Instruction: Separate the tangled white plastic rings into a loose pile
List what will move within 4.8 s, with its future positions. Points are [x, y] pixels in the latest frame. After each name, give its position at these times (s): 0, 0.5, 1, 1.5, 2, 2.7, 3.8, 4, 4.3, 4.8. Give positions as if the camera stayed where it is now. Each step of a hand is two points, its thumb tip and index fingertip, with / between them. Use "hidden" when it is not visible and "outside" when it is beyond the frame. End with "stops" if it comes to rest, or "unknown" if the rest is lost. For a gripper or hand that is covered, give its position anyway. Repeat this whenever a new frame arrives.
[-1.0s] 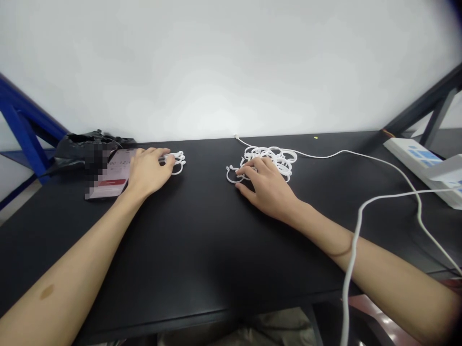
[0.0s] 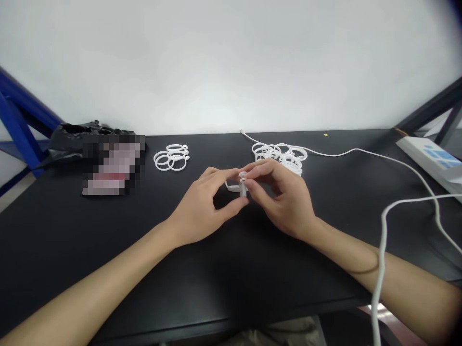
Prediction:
white plastic ring: [239, 178] [239, 176] [235, 174] [237, 175] [233, 185] [230, 186] [164, 157] hidden hidden hidden
white plastic ring: [235, 185] [236, 188] [221, 193] [214, 185] [216, 194] [216, 194] [222, 185] [224, 181] [224, 183] [225, 193]
white plastic ring: [241, 189] [238, 193] [233, 195] stops
left hand: [244, 197]/[244, 174] [231, 179]/[242, 186] [230, 183]/[231, 176] [212, 173]/[214, 175] [237, 194]/[235, 171] [239, 197]/[234, 176] [171, 150]/[165, 142] [200, 162]/[202, 147] [230, 193]/[231, 170] [226, 174]/[220, 200]
right hand: [247, 182]/[248, 181] [251, 180]/[239, 166] [249, 174]/[247, 170] [251, 173]/[251, 171] [244, 184]/[245, 181] [247, 184]/[242, 184] [236, 195]/[229, 191] [240, 188]/[234, 183] [243, 185]/[236, 182] [245, 191]/[231, 183]

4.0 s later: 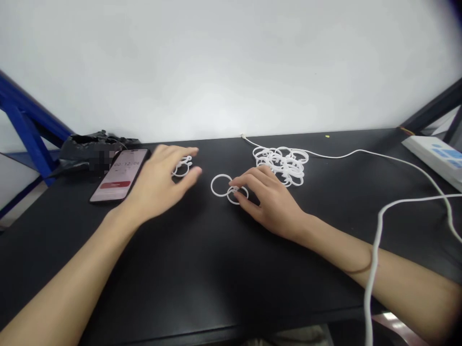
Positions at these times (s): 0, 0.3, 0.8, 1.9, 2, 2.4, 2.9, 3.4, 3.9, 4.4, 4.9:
white plastic ring: [221, 185] [221, 188] [221, 197] [175, 162] [169, 161] [169, 160] hidden hidden hidden hidden hidden
white plastic ring: [238, 195] [238, 195] [238, 195] [237, 194] [237, 195] [234, 194] [232, 184] [226, 200] [228, 192] [226, 193] [170, 156]
left hand: [199, 169]/[200, 154] [227, 198]/[229, 175] [222, 179]/[218, 205] [192, 164]/[182, 154] [182, 161]/[169, 154] [182, 164]/[167, 155] [230, 188]/[223, 192] [223, 188]/[226, 187] [235, 199]/[233, 182] [234, 199]/[231, 185] [177, 153]/[171, 146]
right hand: [237, 192]/[231, 188] [240, 190]/[233, 187] [241, 196]/[227, 188] [236, 200]/[230, 184] [234, 203]/[230, 188] [235, 205]/[232, 195] [239, 195]/[237, 197] [239, 200]/[228, 192] [242, 191]/[236, 191] [243, 189]/[234, 190] [246, 180]/[243, 166]

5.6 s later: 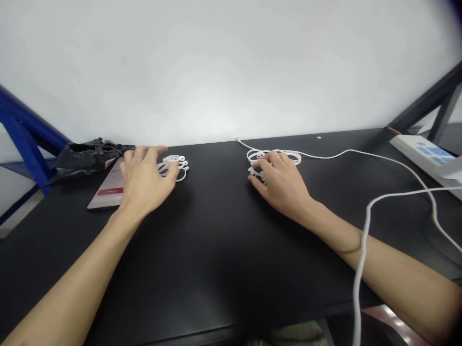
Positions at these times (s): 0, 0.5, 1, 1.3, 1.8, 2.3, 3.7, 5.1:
white plastic ring: hidden [251, 170] [238, 191] [228, 188] [222, 188] [219, 191] [150, 184] [146, 185]
white plastic ring: hidden hidden hidden hidden hidden hidden [245, 168] [215, 196]
left hand: [175, 161]/[166, 150] [223, 193]/[225, 179] [243, 204]/[242, 186] [227, 180]/[241, 196] [216, 171]/[230, 193] [230, 199]/[228, 179] [167, 178]/[151, 162] [219, 203]/[213, 191]
right hand: [252, 175]/[254, 166] [249, 169]/[251, 166] [239, 180]/[246, 182] [243, 184]/[236, 179] [240, 186]/[231, 181] [236, 190]/[227, 187] [247, 172]/[246, 173] [228, 196]/[219, 188]

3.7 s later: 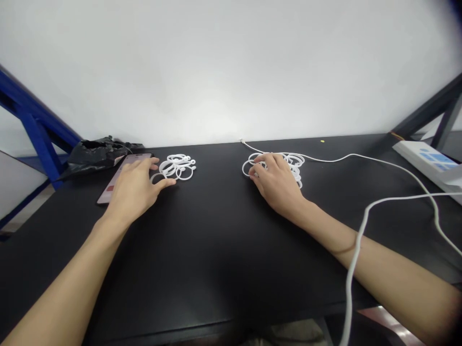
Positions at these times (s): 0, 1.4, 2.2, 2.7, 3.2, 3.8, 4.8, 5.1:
white plastic ring: [250, 168] [222, 194] [172, 170] hidden hidden hidden hidden hidden
white plastic ring: hidden hidden hidden hidden [256, 173] [228, 191] [224, 193] [207, 175]
left hand: [175, 176]/[160, 160] [227, 201]/[221, 189] [181, 174]/[173, 164] [197, 182]/[191, 166] [219, 201]/[221, 185] [226, 192]/[231, 184] [229, 198]/[228, 181] [213, 178]/[209, 165]
right hand: [253, 172]/[252, 173] [236, 194]/[227, 186] [244, 181]/[243, 170] [260, 176]/[259, 172] [260, 176]/[252, 174] [236, 186]/[247, 190] [238, 193]/[232, 191] [242, 185]/[238, 163]

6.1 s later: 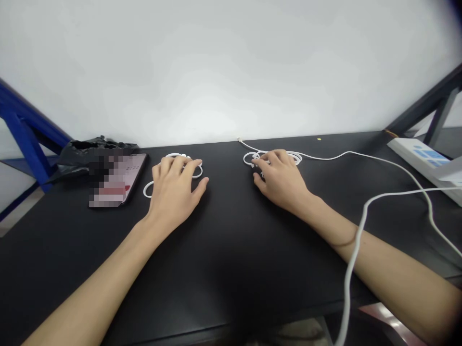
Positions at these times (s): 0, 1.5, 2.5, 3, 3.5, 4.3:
white plastic ring: [257, 163] [225, 193] [174, 172] [171, 187] stops
white plastic ring: [250, 159] [250, 159] [243, 177] [228, 189] [226, 191] [222, 194]
left hand: [205, 177]/[203, 163] [230, 201]/[228, 185] [185, 170]/[179, 155] [229, 203]/[228, 177] [229, 200]/[227, 183] [229, 199]/[230, 183]
right hand: [257, 172]/[253, 164] [238, 191]/[231, 191] [249, 180]/[240, 176] [236, 193]/[234, 188] [242, 193]/[227, 182] [237, 192]/[228, 185]

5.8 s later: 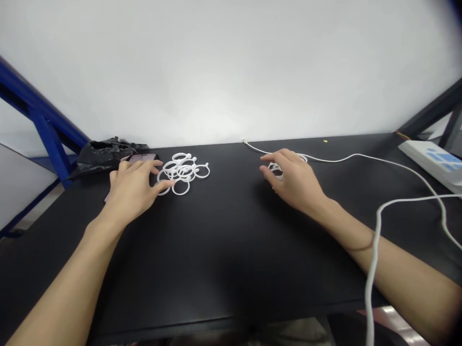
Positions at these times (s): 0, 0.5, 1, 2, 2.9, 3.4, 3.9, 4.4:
white plastic ring: hidden hidden hidden [265, 166] [231, 203] [225, 197] [231, 199] [231, 200]
white plastic ring: hidden hidden hidden [269, 168] [237, 197] [244, 192] [241, 189] [241, 189]
left hand: [175, 179]/[164, 166] [169, 170]/[158, 160] [203, 183]/[203, 176] [218, 193]/[219, 190] [233, 193]/[233, 192] [227, 187]/[226, 190] [240, 198]/[243, 198] [239, 207]/[236, 189]
right hand: [263, 168]/[262, 161] [278, 161]/[273, 158] [275, 170]/[271, 170] [269, 165]/[267, 165] [242, 206]/[236, 186] [244, 195]/[240, 180] [251, 199]/[243, 201] [249, 202]/[238, 191]

